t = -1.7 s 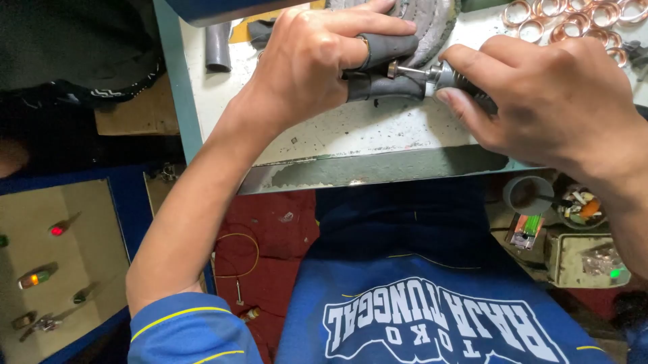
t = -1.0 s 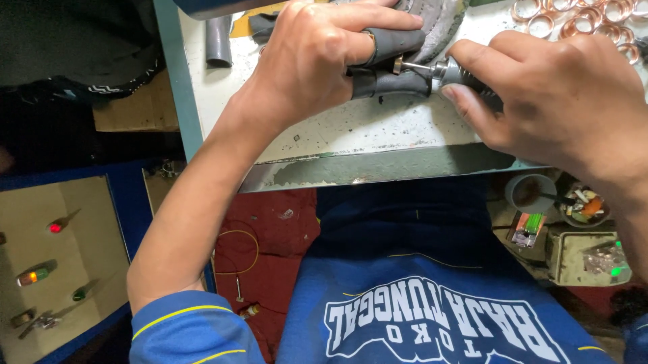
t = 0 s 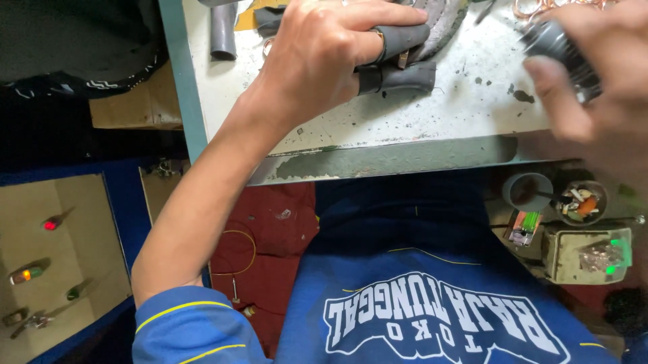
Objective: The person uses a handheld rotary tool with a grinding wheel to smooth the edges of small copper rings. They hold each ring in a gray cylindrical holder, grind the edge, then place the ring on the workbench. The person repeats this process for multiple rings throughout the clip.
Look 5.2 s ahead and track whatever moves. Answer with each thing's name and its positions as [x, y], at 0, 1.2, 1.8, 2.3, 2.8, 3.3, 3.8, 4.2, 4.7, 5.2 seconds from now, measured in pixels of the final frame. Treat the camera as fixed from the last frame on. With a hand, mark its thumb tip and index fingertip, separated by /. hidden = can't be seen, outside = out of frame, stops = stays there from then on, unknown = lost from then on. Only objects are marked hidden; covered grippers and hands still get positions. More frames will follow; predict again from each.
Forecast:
gray handheld rotary tool: [559, 54] [541, 23] [456, 2] [458, 12] [546, 14] [584, 11] [618, 7] [542, 58] [476, 71] [473, 68]
small copper ring: hidden hidden [404, 40] [413, 39] [412, 46] [413, 50] [412, 51] stops
left hand: [338, 51]/[345, 62] [323, 75]/[293, 84] [370, 86]/[343, 44] [363, 75]/[376, 59] [358, 67]/[367, 79] [355, 68]/[369, 77] [351, 60]/[368, 75] [342, 58]/[351, 73] [360, 50]/[382, 50] [394, 49]/[377, 52]
right hand: [538, 65]/[549, 15] [507, 34]/outside [413, 32]/[424, 16] [412, 39]/[428, 9] [531, 17]/outside unknown

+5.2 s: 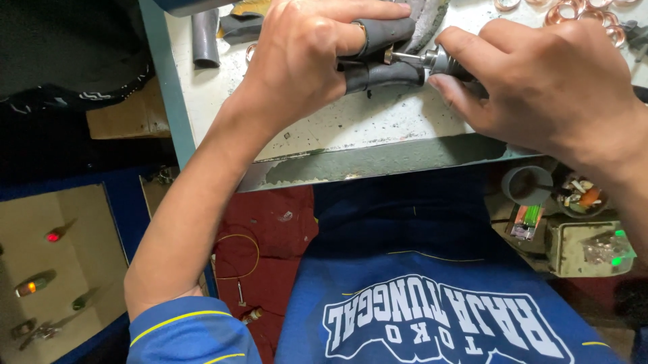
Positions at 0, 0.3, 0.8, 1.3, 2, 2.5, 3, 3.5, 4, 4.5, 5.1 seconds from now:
gray handheld rotary tool: [458, 67] [458, 68] [458, 67] [461, 66] [465, 68] [464, 66] [464, 66] [465, 66] [464, 66] [465, 67] [515, 62]
left hand: [375, 53]/[357, 57] [382, 53]/[373, 47] [343, 49]/[363, 49] [347, 49]/[373, 46] [340, 47]/[366, 47] [338, 41]/[371, 43] [337, 40]/[360, 48] [334, 44]/[364, 46] [333, 42]/[364, 45] [332, 44]/[365, 45] [337, 50]/[348, 57]
right hand: [438, 78]/[463, 45] [441, 79]/[463, 45] [446, 79]/[468, 50] [448, 79]/[463, 41] [450, 81]/[465, 41] [451, 77]/[463, 39] [452, 77]/[461, 40] [452, 77]/[461, 40] [448, 76]/[460, 42] [451, 82]/[459, 39] [489, 72]/[500, 31]

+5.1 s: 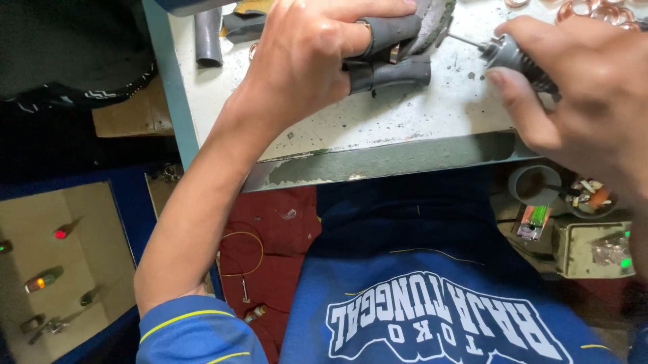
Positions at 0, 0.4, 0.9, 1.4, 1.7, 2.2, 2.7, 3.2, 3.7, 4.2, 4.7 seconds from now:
gray handheld rotary tool: [519, 63] [515, 73] [505, 71] [505, 71] [504, 72] [503, 71] [524, 64] [524, 100] [535, 90] [526, 89] [530, 92]
small copper ring: [395, 54] [394, 60] [379, 71] hidden hidden hidden hidden hidden hidden hidden hidden
left hand: [338, 50]/[349, 58] [343, 41]/[356, 70] [333, 53]/[319, 91] [317, 96]/[277, 45] [314, 103]/[286, 105] [256, 78]/[259, 84] [324, 77]/[346, 71] [423, 119]/[414, 68] [406, 113]/[398, 75] [412, 96]/[402, 91] [397, 102]/[392, 109]
right hand: [493, 72]/[505, 32] [490, 83]/[504, 38] [481, 81]/[492, 40] [481, 80]/[491, 45] [481, 80]/[490, 41] [479, 76]/[488, 38] [478, 87]/[504, 30] [463, 136]/[493, 73] [464, 114]/[499, 75] [460, 107]/[491, 75] [463, 110]/[489, 78]

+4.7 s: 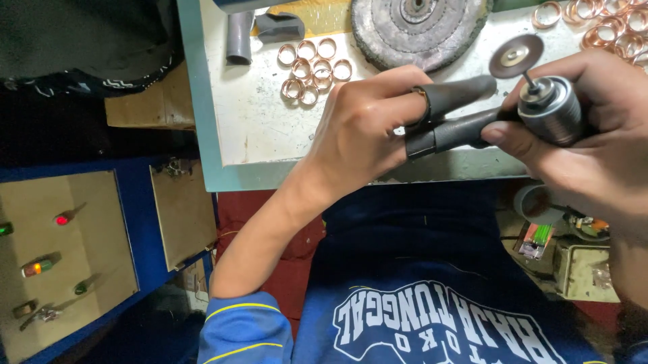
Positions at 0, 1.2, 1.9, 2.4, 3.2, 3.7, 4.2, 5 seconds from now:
gray handheld rotary tool: [554, 111] [568, 9] [446, 24] [506, 28] [626, 39] [617, 43] [555, 62] [475, 87]
small copper ring: hidden hidden [418, 53] [416, 64] [414, 67] [413, 67] [413, 67] [409, 72]
left hand: [425, 112]/[420, 118] [355, 85]/[380, 73] [366, 72]/[376, 69] [381, 71]/[387, 89] [349, 72]/[372, 100] [377, 63]/[393, 81] [366, 66]/[401, 74] [356, 61]/[411, 70]
right hand: [486, 124]/[514, 95] [544, 16]/outside [413, 57]/[447, 13] [451, 47]/[513, 33] [597, 32]/outside [591, 37]/outside unknown

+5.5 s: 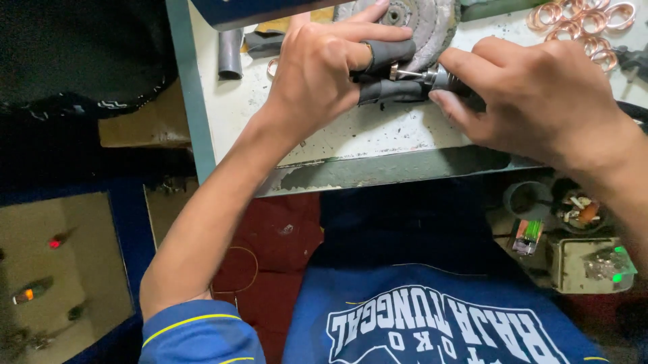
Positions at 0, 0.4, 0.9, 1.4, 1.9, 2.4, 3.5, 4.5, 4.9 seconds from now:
gray handheld rotary tool: [454, 83] [457, 81] [462, 85] [462, 82] stops
left hand: [350, 67]/[371, 87] [348, 68]/[366, 89] [355, 73]/[373, 86] [360, 67]/[383, 79] [367, 66]/[388, 77] [361, 66]/[396, 68] [361, 75]/[376, 88] [363, 80]/[387, 82] [360, 81]/[382, 84]
right hand: [441, 95]/[457, 66] [442, 95]/[457, 64] [440, 98]/[448, 59] [442, 97]/[450, 59] [443, 99]/[448, 60] [443, 100]/[451, 61] [444, 98]/[447, 56] stops

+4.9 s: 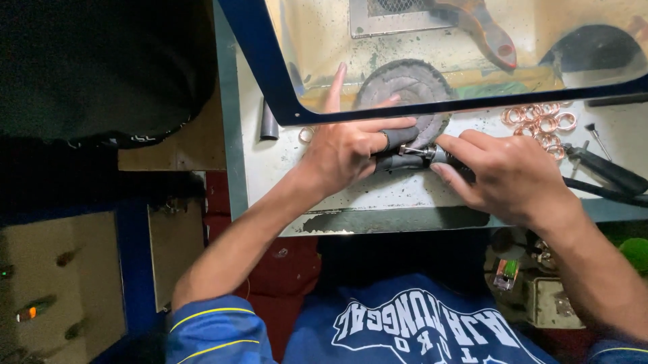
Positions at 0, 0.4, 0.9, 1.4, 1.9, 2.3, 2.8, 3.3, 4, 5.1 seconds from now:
gray handheld rotary tool: [452, 160] [452, 159] [452, 162] [453, 162] [452, 161] [454, 164] [555, 145] [542, 128] [439, 128] [469, 144]
small copper ring: [402, 150] [402, 149] [401, 149] [402, 150] [402, 150] [402, 150] [381, 151] hidden hidden hidden
left hand: [371, 151]/[390, 158] [370, 148]/[383, 162] [371, 147]/[383, 161] [370, 147]/[393, 158] [371, 145]/[400, 151] [373, 142]/[407, 144] [377, 144]/[385, 140] [344, 155]/[334, 134] [380, 164]/[396, 134] [372, 152]/[393, 150]
right hand: [436, 169]/[439, 139] [437, 169]/[442, 140] [439, 171]/[442, 140] [438, 171]/[443, 143] [438, 170]/[442, 142] [443, 174]/[450, 144] [528, 154]/[553, 116] [522, 131]/[539, 112] [408, 146]/[429, 119] [443, 154]/[472, 127]

